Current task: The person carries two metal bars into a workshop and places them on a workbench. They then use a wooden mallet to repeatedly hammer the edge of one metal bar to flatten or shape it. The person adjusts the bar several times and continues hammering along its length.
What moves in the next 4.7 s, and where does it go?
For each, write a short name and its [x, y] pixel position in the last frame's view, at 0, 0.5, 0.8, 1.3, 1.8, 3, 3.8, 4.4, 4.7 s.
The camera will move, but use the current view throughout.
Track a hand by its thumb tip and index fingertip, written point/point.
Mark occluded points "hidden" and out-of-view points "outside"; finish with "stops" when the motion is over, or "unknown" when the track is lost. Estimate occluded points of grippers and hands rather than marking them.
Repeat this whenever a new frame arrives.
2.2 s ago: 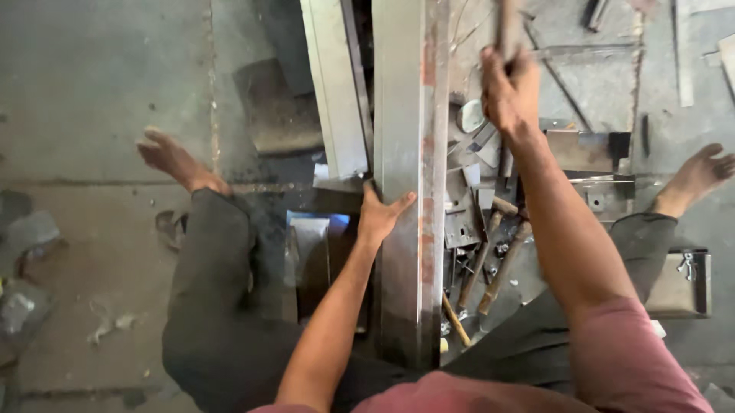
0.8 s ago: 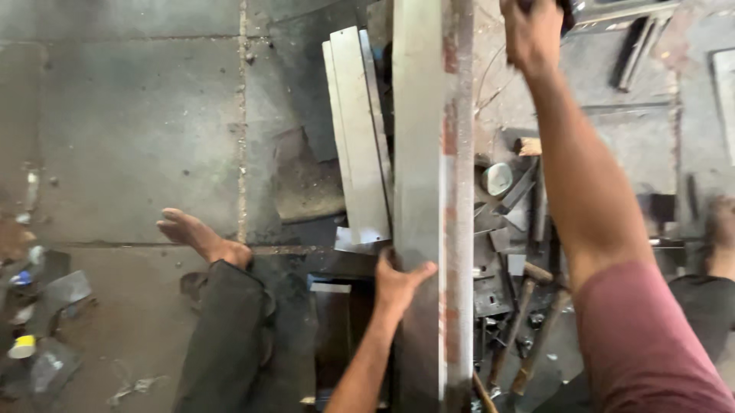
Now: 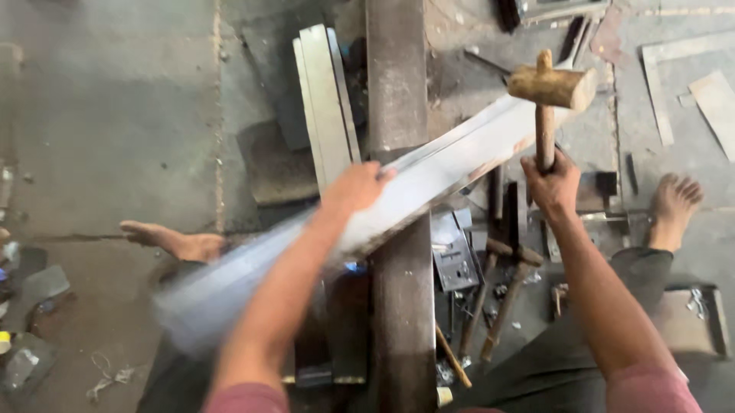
long folded sheet-metal bar: [385, 201] [387, 185] [430, 189] [377, 201] [380, 192] [389, 180] [392, 190] [391, 210] [388, 228]
wooden mallet: [548, 103] [479, 193] [487, 192] [525, 222] [473, 196] hidden [409, 206] [399, 222] [422, 206]
left hand: [396, 169]/[379, 173] [391, 108]/[389, 82] [419, 190]/[383, 171] [365, 170]/[355, 175] [359, 189]/[366, 201] [366, 193]/[380, 210] [365, 172]/[376, 189] [376, 258]/[383, 256] [374, 241]/[386, 252]
right hand: [522, 159]/[533, 160] [468, 250]/[469, 252] [458, 244]/[456, 246] [462, 251]/[468, 246] [415, 188]/[424, 203] [418, 43]/[433, 56] [447, 255]/[467, 248] [445, 266]/[457, 259] [442, 298]/[445, 284]

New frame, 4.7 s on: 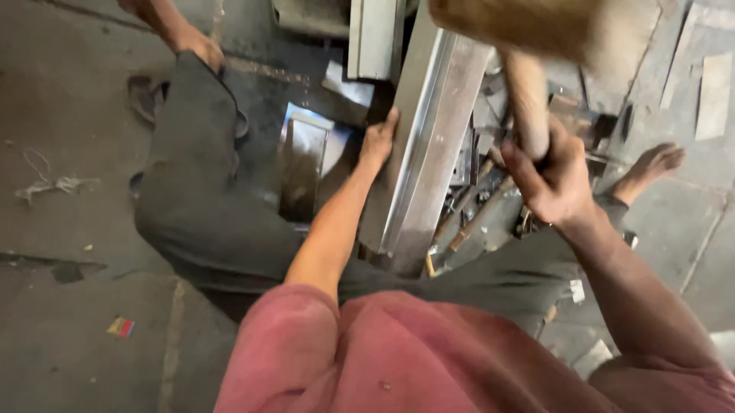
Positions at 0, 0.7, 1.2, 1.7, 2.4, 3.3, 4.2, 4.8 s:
long folded sheet-metal bar: [411, 103] [417, 112] [426, 113] [430, 108] [424, 117] [420, 134] [426, 105] [430, 95]
wooden mallet: [523, 46] [419, 247] [526, 244] [483, 197] [467, 238] [546, 181] [535, 57] [575, 37]
left hand: [396, 110]/[395, 131] [403, 95]/[399, 121] [437, 109]/[392, 94] [446, 97]/[398, 80] [445, 98]/[395, 80] [426, 140]/[384, 124] [429, 119]/[386, 84] [442, 97]/[403, 72]
right hand: [501, 151]/[503, 142] [470, 255]/[481, 242] [475, 231]/[477, 230] [463, 241]/[474, 244] [456, 277]/[464, 264] [478, 194]/[479, 200] [497, 134]/[499, 137] [516, 118]/[515, 117]

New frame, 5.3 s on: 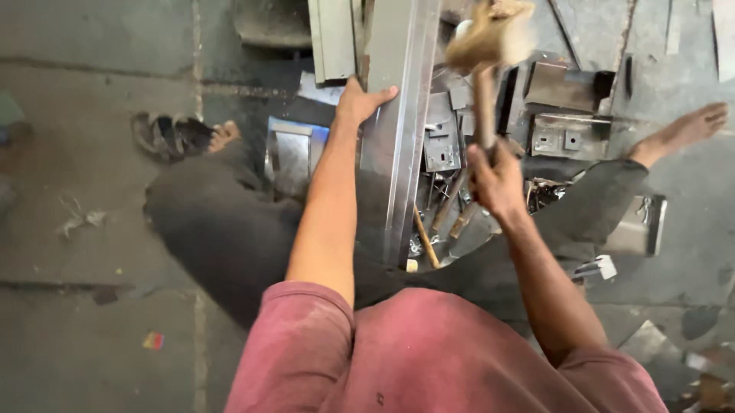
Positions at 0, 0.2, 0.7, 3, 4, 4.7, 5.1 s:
long folded sheet-metal bar: [394, 103] [392, 104] [397, 77] [402, 26] [390, 56] [377, 84] [382, 52]
wooden mallet: [488, 55] [551, 42] outside hidden [440, 131] stops
left hand: [396, 91]/[366, 74] [396, 95]/[372, 72] [395, 101]/[368, 79] [389, 100]/[367, 89] [398, 78]/[376, 54] [372, 83]/[351, 77] [372, 58]/[358, 50]
right hand: [475, 148]/[477, 150] [475, 101]/[487, 100] [470, 12]/[472, 21] outside [374, 169]/[405, 133] [398, 140]/[410, 122] [429, 71]/[434, 66]

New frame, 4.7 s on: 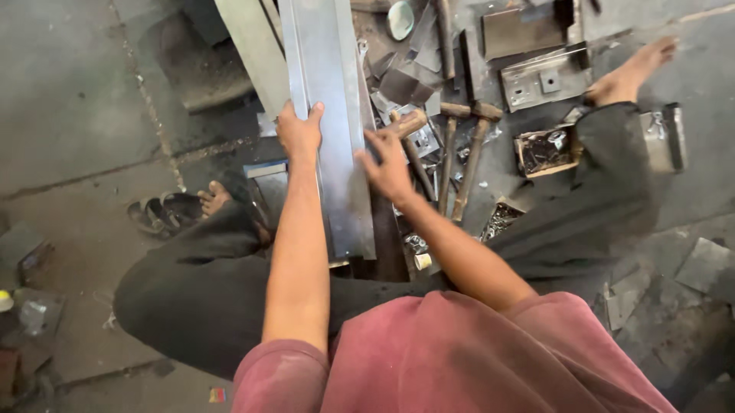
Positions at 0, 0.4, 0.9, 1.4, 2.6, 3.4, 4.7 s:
long folded sheet-metal bar: [327, 103] [319, 54] [291, 3] [308, 75] [312, 125] [314, 122] [297, 165]
metal hammer with yellow wooden handle: [419, 216] [419, 216] [419, 216] [419, 216] [431, 156] [376, 172] [383, 175]
small dark metal punch: hidden [383, 71] [401, 46] [285, 90] hidden hidden [313, 181]
left hand: [321, 105]/[301, 105] [311, 83]/[296, 79] [326, 64]/[283, 16] [308, 88]/[297, 93] [333, 153]/[318, 135] [340, 144]/[323, 127] [327, 185]/[317, 176]
right hand: [363, 151]/[368, 130] [375, 70]/[378, 63] [384, 43]/[384, 42] [446, 154]/[463, 141] [433, 179]/[439, 175] [403, 210]/[411, 199] [405, 209]/[422, 204]

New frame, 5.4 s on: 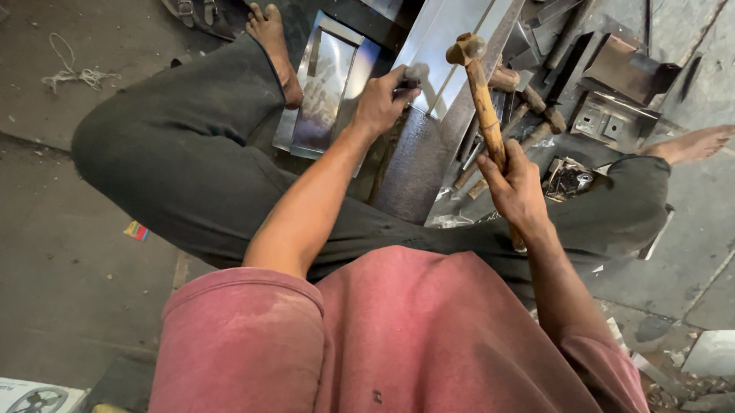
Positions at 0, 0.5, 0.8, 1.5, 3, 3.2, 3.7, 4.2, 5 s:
long folded sheet-metal bar: [450, 44] [450, 44] [450, 44] [482, 5] [432, 94] [419, 107] stops
metal hammer with yellow wooden handle: [487, 115] [484, 107] [481, 113] [482, 93] [446, 175] [449, 175] [445, 171] [443, 168] [452, 184]
small dark metal punch: [410, 79] [406, 73] [419, 24] hidden hidden [373, 73] [374, 139] [377, 148] [364, 89]
left hand: [419, 89]/[414, 78] [415, 82]/[409, 71] [419, 46]/[398, 15] [393, 134]/[368, 116] [413, 108]/[382, 89] [386, 88]/[376, 80] [385, 145]/[381, 135] [388, 152]/[385, 139] [388, 100]/[356, 79]
right hand: [480, 157]/[497, 160] [478, 153]/[492, 155] [477, 146]/[492, 153] [494, 130]/[504, 129] [448, 214]/[461, 210] [447, 213]/[460, 207] [445, 210]/[459, 210] [449, 217]/[460, 213] [456, 222]/[473, 228]

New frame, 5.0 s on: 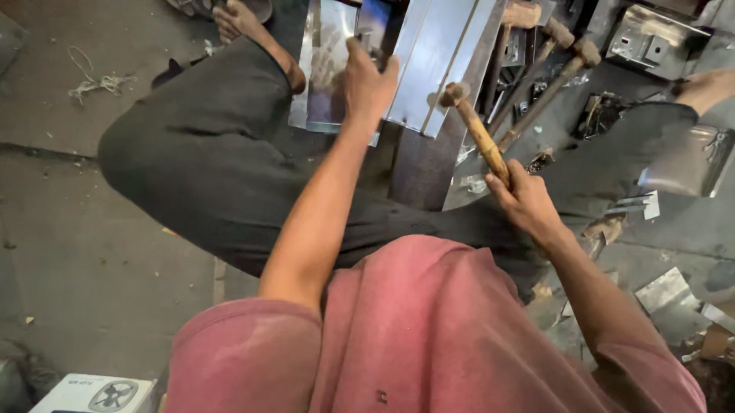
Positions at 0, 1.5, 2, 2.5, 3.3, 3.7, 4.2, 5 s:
long folded sheet-metal bar: [439, 52] outside outside outside outside [447, 5] [450, 2] [449, 21]
metal hammer with yellow wooden handle: [480, 138] [491, 165] [491, 165] [491, 165] [468, 145] [445, 132] [454, 115] [501, 123]
small dark metal punch: [374, 52] [576, 24] [630, 40] hidden hidden hidden hidden [389, 31]
left hand: [401, 60]/[365, 43] outside outside [477, 64]/[431, 38] [426, 53]/[414, 26] [430, 49]/[417, 22] [440, 45]/[415, 11] [416, 60]/[390, 39]
right hand: [489, 177]/[508, 181] [559, 31]/outside [597, 40]/[632, 45] outside [480, 179]/[491, 173] [465, 166]/[479, 159] [472, 149]/[486, 147] [494, 159]/[501, 155]

